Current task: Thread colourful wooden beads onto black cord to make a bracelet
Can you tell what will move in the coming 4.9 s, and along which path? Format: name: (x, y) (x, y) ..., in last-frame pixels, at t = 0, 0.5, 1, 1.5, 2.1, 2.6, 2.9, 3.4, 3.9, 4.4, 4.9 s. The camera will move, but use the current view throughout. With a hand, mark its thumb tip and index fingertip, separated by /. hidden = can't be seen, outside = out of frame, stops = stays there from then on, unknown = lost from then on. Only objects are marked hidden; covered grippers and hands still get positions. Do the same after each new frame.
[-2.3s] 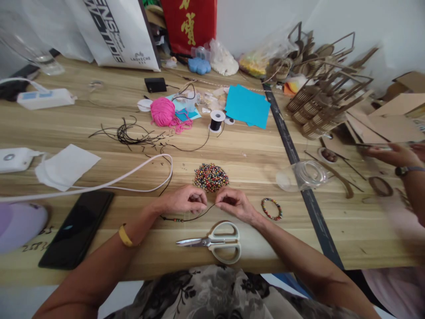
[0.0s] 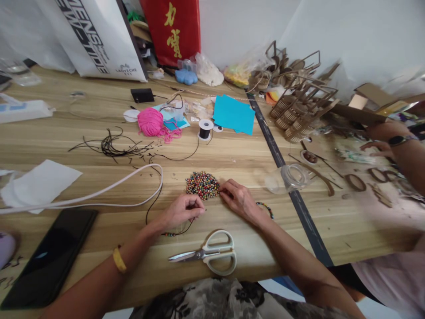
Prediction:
black cord with threaded beads: (171, 234) (172, 235) (171, 234) (172, 234) (171, 231) (171, 230) (171, 230) (174, 226) stops
small wooden bead: hidden hidden hidden (215, 198) (210, 206) (205, 208) (205, 208) stops
left hand: (206, 212)/(201, 213) (206, 212)/(201, 214) (205, 211)/(201, 213) (205, 211)/(201, 213) (205, 207)/(201, 209) stops
right hand: (223, 193)/(219, 194) (219, 196)/(215, 197) (218, 199)/(214, 199) (218, 200)/(216, 200) (213, 208)/(211, 209) (207, 212)/(207, 211) (206, 211)/(206, 212) (206, 209)/(206, 209) (207, 207)/(207, 206) stops

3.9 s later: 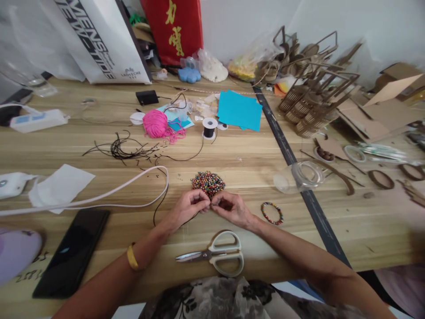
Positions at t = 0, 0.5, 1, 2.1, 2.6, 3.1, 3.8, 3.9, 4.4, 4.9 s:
left hand: (214, 204)/(209, 205) (213, 205)/(208, 206) (212, 206)/(208, 207) (212, 207)/(209, 208) (212, 207)/(209, 208) (212, 207)/(209, 208) (212, 210)/(210, 206) stops

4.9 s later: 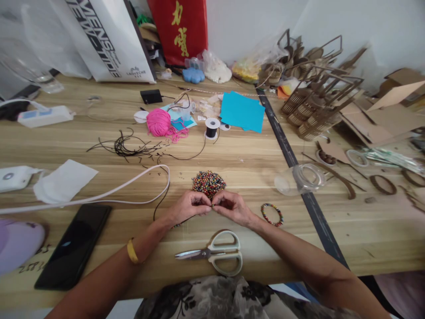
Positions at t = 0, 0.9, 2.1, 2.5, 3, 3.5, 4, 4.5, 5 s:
right hand: (214, 208)/(214, 207) (213, 208)/(212, 208) (214, 214)/(212, 213) (225, 191)/(227, 195) (223, 202)/(221, 204) (222, 202)/(221, 206) (214, 210)/(214, 210) stops

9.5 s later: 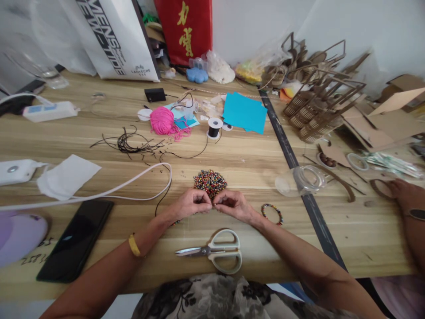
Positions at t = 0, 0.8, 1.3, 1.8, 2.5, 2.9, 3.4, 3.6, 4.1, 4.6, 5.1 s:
right hand: (215, 208)/(215, 206) (215, 210)/(216, 209) (217, 209)/(215, 210) (217, 209)/(214, 209) (219, 206)/(218, 207) (228, 193)/(227, 196) (220, 202)/(217, 202) (220, 202)/(216, 201) (219, 201)/(217, 201) (220, 203)/(218, 203) (216, 209)/(215, 208)

